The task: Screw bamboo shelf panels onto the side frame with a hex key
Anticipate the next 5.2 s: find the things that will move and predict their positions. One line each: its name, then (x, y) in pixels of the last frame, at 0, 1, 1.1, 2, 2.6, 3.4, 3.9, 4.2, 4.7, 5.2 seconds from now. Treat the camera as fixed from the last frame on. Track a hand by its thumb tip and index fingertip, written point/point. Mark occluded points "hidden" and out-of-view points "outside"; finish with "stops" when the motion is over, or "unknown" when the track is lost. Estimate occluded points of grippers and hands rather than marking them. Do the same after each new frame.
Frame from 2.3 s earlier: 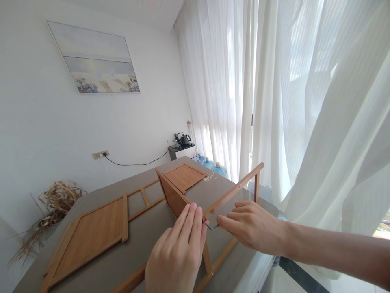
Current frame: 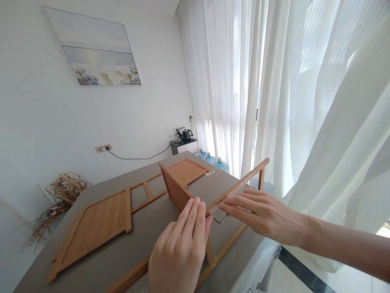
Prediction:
metal hex key: (219, 221) (214, 219) (214, 219) (212, 218) (213, 217) (216, 218) (212, 220) (213, 219) (212, 218) (210, 217)
right hand: (236, 213)/(221, 209) (231, 209)/(216, 213) (230, 211)/(216, 212) (222, 211)/(225, 214) (225, 214)/(219, 214) (233, 209)/(220, 212) (227, 211)/(217, 213) (229, 210)/(217, 212) (222, 211)/(222, 212) (219, 211)/(227, 215)

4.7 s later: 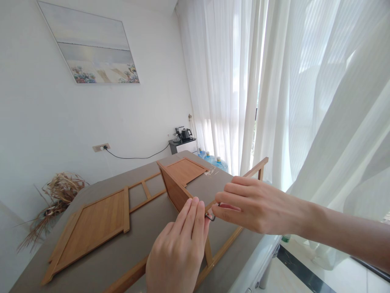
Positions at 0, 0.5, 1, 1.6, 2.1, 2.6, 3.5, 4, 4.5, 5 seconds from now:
right hand: (222, 211)/(223, 212) (220, 212)/(228, 216) (222, 207)/(220, 212) (218, 214)/(218, 213) (222, 212)/(221, 211) (224, 209)/(223, 210) (230, 214)/(216, 214) (230, 209)/(217, 212) (227, 208)/(217, 211) (227, 212)/(218, 211)

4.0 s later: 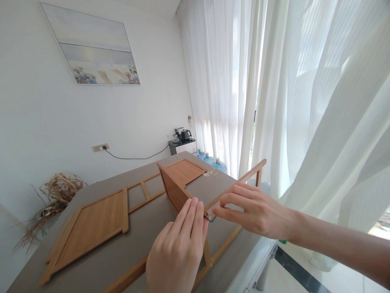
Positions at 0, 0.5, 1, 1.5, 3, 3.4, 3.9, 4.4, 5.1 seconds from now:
right hand: (228, 209)/(214, 212) (224, 208)/(215, 211) (225, 212)/(216, 211) (226, 221)/(231, 227) (223, 219)/(230, 227) (221, 223)/(217, 226) (225, 223)/(220, 227) stops

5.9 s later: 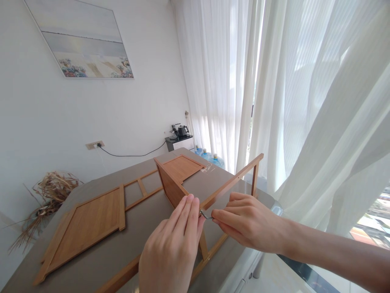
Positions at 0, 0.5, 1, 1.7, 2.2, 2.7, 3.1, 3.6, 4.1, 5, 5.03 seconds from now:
metal hex key: (207, 216) (206, 217) (220, 212) (213, 175) (211, 175) (210, 177) (215, 199) (207, 216) (207, 217) stops
bamboo side frame: (202, 236) (204, 235) (206, 237) (204, 241) (205, 240) (204, 240) (205, 245) stops
bamboo shelf panel: (172, 188) (174, 188) (174, 190) (172, 182) (171, 180) (173, 183) (172, 185) stops
left hand: (200, 216)/(199, 200) (199, 215)/(200, 199) (201, 221)/(199, 197) (188, 210)/(201, 204) (191, 206)/(197, 210) (188, 203)/(204, 195) (200, 223)/(205, 199) (200, 220)/(207, 200) stops
right hand: (222, 219)/(223, 227) (216, 223)/(213, 227) (228, 218)/(225, 220) (216, 180)/(215, 185) (217, 181)/(216, 186) (219, 184)/(216, 189) (230, 205)/(221, 203) (221, 222)/(213, 223) (219, 224)/(212, 224) (215, 228)/(209, 229) (215, 229)/(209, 230)

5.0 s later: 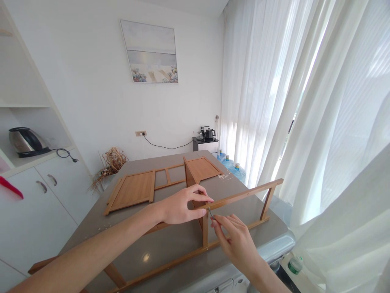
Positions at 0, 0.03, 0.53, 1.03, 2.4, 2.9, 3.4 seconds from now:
metal hex key: (211, 214) (210, 214) (211, 215) (228, 201) hidden (226, 202) (225, 202)
bamboo side frame: (205, 228) (205, 228) (205, 228) (206, 228) hidden (197, 226) (204, 230)
bamboo shelf panel: (191, 182) (191, 182) (191, 183) (193, 190) stops
small metal screw: hidden hidden hidden hidden (100, 223) (83, 189) outside
left hand: (208, 213)/(216, 203) (208, 213)/(216, 203) (207, 213)/(215, 203) (208, 216)/(215, 197) (97, 230)/(102, 224) (83, 190)/(82, 193) (134, 289)/outside
right hand: (216, 223)/(212, 222) (216, 223)/(212, 222) (215, 225)/(213, 225) (231, 209)/(225, 204) unknown

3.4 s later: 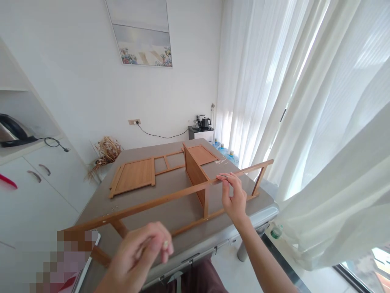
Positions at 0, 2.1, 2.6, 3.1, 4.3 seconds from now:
metal hex key: (224, 177) hidden hidden hidden (213, 227)
bamboo side frame: (206, 200) hidden hidden (214, 209) (205, 200)
small metal screw: (165, 244) hidden hidden (198, 213) (207, 223)

